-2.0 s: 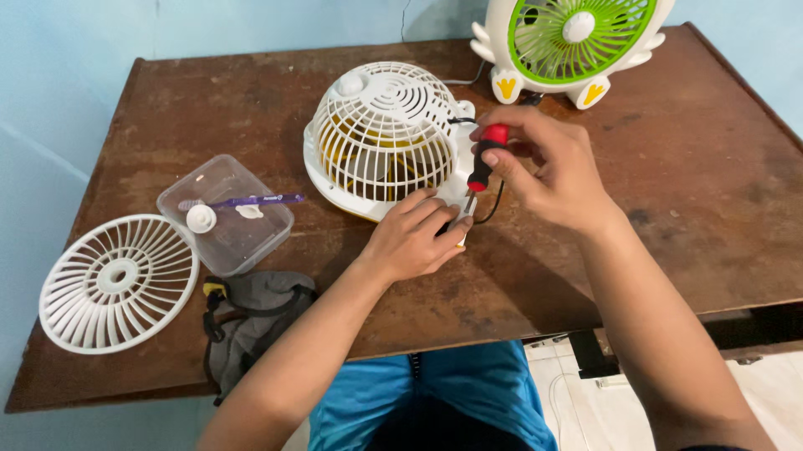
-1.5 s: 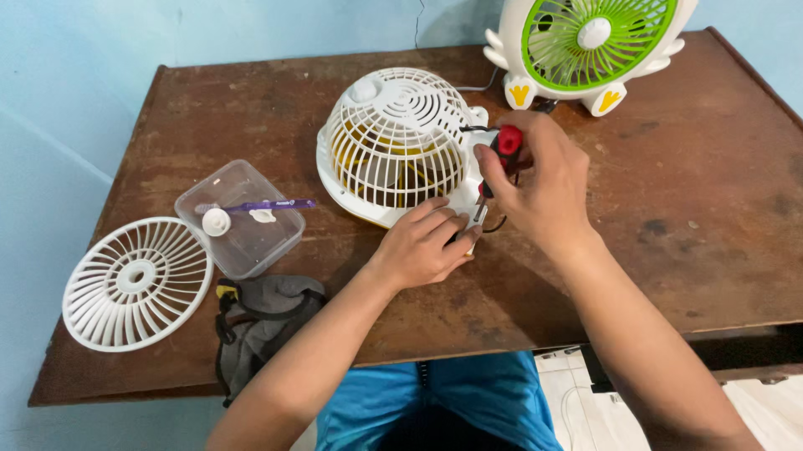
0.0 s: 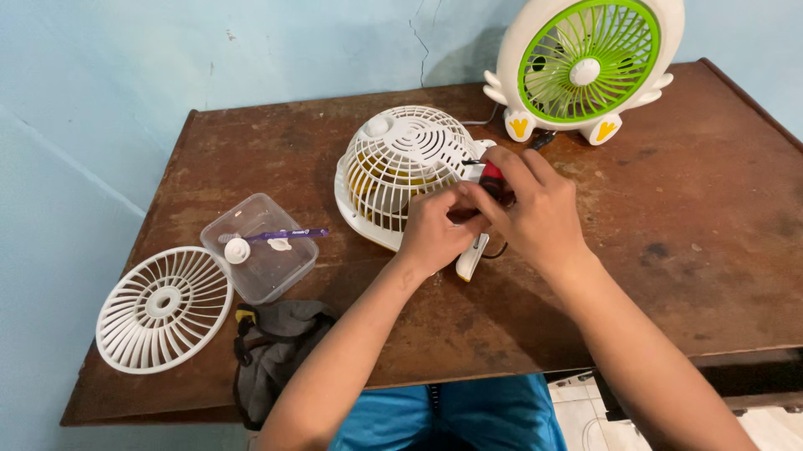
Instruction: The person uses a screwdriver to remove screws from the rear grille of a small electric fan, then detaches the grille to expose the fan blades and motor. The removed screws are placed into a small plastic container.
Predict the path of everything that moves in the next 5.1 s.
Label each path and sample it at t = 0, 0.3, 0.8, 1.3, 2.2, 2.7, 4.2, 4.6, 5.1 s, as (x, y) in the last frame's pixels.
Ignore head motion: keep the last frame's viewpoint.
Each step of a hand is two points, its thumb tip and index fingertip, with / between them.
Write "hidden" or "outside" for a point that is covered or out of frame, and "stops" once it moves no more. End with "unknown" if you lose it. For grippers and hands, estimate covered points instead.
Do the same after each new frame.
red and black screwdriver: (491, 185) (488, 190) (484, 194) (486, 206) (489, 205) (490, 197) (489, 192) stops
left hand: (493, 215)/(482, 196) (492, 220)/(485, 205) (483, 225)/(487, 205) (486, 227)/(489, 210) (465, 286)/(472, 254) (470, 271)/(474, 252) (468, 264)/(472, 251) (485, 236)/(469, 210) (482, 225)/(473, 206)
right hand: (469, 186)/(487, 154) (491, 192)/(486, 157) (474, 199)/(485, 168) (493, 203)/(483, 176) (500, 207)/(490, 155) (482, 201)/(491, 154) (472, 203)/(487, 157) (499, 195)/(490, 156) (477, 201)/(486, 166)

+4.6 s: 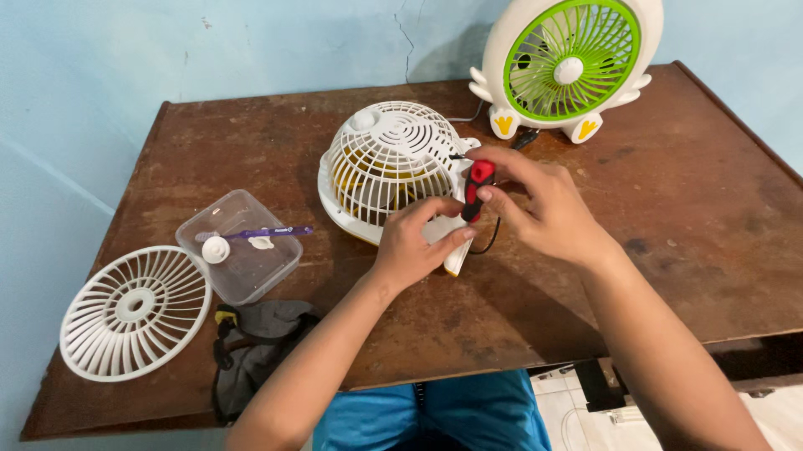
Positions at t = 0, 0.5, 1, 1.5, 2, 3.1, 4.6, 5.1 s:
red and black screwdriver: (474, 197) (470, 193) (471, 198) (515, 190) (529, 226) (505, 164) (561, 194) (560, 198)
yellow and white desk fan: (394, 173) (394, 173) (394, 173) (394, 173) (415, 179) (389, 171) (438, 160) (451, 151)
left hand: (473, 234)/(457, 208) (470, 223)/(461, 204) (466, 223)/(464, 205) (409, 218)/(410, 211) (388, 230)/(356, 210) (379, 219)/(345, 190) (464, 247)/(463, 208) (423, 234)/(417, 193)
right hand: (487, 193)/(478, 154) (466, 199)/(474, 164) (464, 199)/(482, 170) (522, 181)/(550, 164) (558, 233)/(573, 222) (490, 174)/(499, 165) (532, 211)/(534, 179) (515, 215)/(532, 184)

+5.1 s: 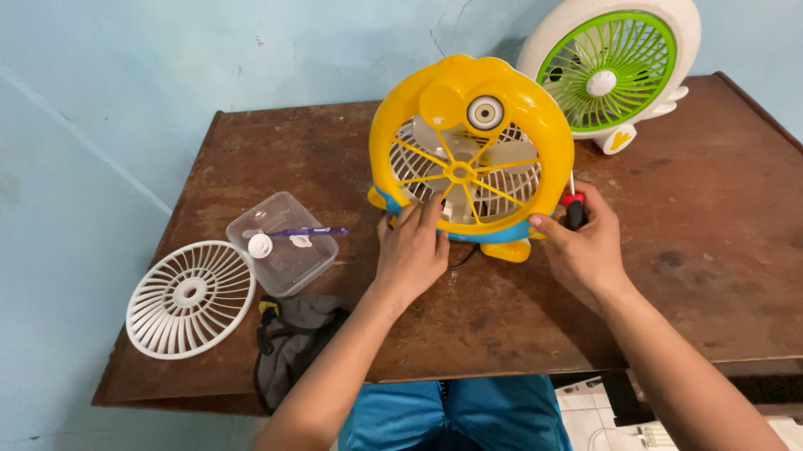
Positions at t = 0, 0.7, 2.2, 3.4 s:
red and black screwdriver: (573, 204) (592, 213) (319, 276) (319, 276)
purple toothbrush: (297, 232) (297, 232) (275, 226) (300, 215)
small white round cap: (260, 246) (260, 246) hidden (258, 206)
left hand: (441, 237)/(436, 196) (432, 277)/(439, 253) (262, 235)/(268, 231) (252, 210)/(255, 198)
right hand: (531, 219)/(550, 190) (602, 214)/(593, 196) (313, 234)/(301, 223) (344, 236)/(329, 217)

